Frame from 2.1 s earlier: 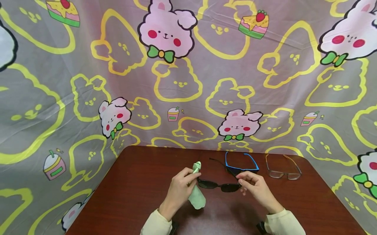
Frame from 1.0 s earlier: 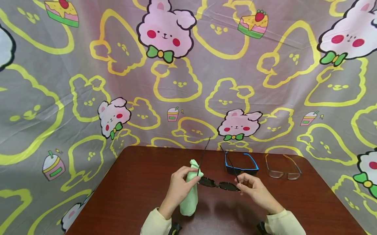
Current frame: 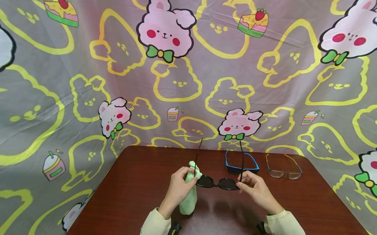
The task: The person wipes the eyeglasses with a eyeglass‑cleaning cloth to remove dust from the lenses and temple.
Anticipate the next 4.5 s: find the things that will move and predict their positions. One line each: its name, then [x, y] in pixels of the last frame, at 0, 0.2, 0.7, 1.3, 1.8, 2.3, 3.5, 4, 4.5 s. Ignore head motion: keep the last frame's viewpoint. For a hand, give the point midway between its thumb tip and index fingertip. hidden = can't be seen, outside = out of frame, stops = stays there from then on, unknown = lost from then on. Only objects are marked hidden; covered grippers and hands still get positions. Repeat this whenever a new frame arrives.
black sunglasses: [216, 184] [216, 183] [217, 182] [216, 183] [217, 182] [217, 187] [217, 193] stops
light green cleaning cloth: [190, 193] [189, 191] [191, 188] [198, 188] [198, 188] [194, 192] [191, 188] stops
left hand: [196, 176] [197, 176] [189, 173] [193, 173] [198, 175] [197, 174] [192, 169] stops

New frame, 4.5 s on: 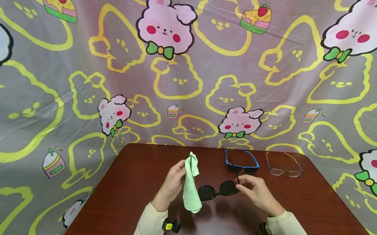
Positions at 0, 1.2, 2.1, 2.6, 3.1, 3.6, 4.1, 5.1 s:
black sunglasses: [217, 191] [218, 196] [218, 193] [219, 192] [219, 190] [219, 188] [219, 181] [220, 174]
light green cleaning cloth: [191, 185] [189, 184] [188, 180] [189, 178] [189, 177] [191, 179] [192, 180] [199, 171]
left hand: [192, 167] [190, 165] [189, 161] [188, 162] [189, 163] [191, 165] [195, 169] [200, 173]
right hand: [236, 185] [236, 186] [236, 188] [236, 189] [236, 188] [237, 185] [239, 183] [238, 177]

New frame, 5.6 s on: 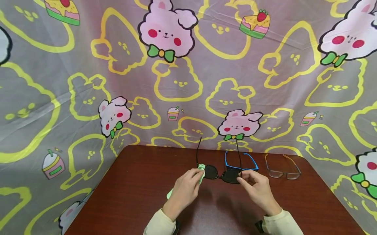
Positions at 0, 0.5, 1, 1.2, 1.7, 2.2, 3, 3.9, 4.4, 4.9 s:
light green cleaning cloth: [200, 174] [201, 175] [202, 177] [204, 177] [207, 180] stops
left hand: [202, 177] [203, 179] [204, 180] [205, 181] [208, 183] [211, 184] [213, 183] [213, 181] [213, 181] [210, 180]

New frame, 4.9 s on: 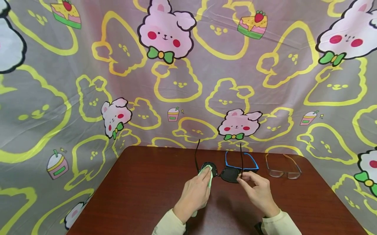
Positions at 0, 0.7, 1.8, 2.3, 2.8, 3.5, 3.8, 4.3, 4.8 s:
black sunglasses: [219, 174] [218, 175] [219, 178] [219, 178] [219, 177] [216, 176] [215, 178] [215, 178] [213, 180]
light green cleaning cloth: [209, 178] [208, 177] [206, 177] [211, 180] [214, 180] [219, 182] [220, 183] stops
left hand: [210, 179] [208, 178] [210, 182] [212, 184] [214, 183] [220, 186] [221, 187] [223, 188] [224, 188]

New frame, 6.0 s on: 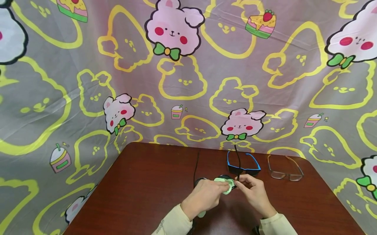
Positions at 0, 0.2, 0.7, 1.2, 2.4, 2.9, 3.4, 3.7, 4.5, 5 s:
black sunglasses: [214, 183] [214, 183] [214, 184] [213, 183] [214, 183] [214, 182] [214, 184] [214, 183] [221, 192] [225, 192]
light green cleaning cloth: [225, 184] [226, 184] [225, 183] [223, 181] [221, 181] [223, 184] [226, 188] [226, 185] [224, 182] [220, 175]
left hand: [224, 192] [226, 191] [226, 188] [225, 186] [222, 187] [222, 192] [226, 194] [227, 192] [221, 184] [218, 176]

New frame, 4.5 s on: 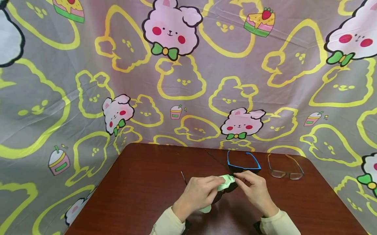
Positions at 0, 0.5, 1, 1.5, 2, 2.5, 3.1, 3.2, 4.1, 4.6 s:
black sunglasses: [221, 192] [225, 192] [226, 191] [227, 191] [229, 194] [229, 197] [228, 198] [228, 198] [228, 203] [229, 204]
light green cleaning cloth: [224, 182] [220, 175] [217, 171] [215, 172] [215, 183] [215, 185] [217, 182] [217, 182] [217, 178] [216, 178]
left hand: [221, 184] [218, 176] [215, 173] [217, 175] [222, 178] [221, 179] [221, 180] [221, 180] [220, 180] [218, 180]
right hand: [234, 178] [232, 179] [228, 177] [226, 177] [225, 179] [223, 181] [224, 181] [224, 181] [225, 183] [229, 184]

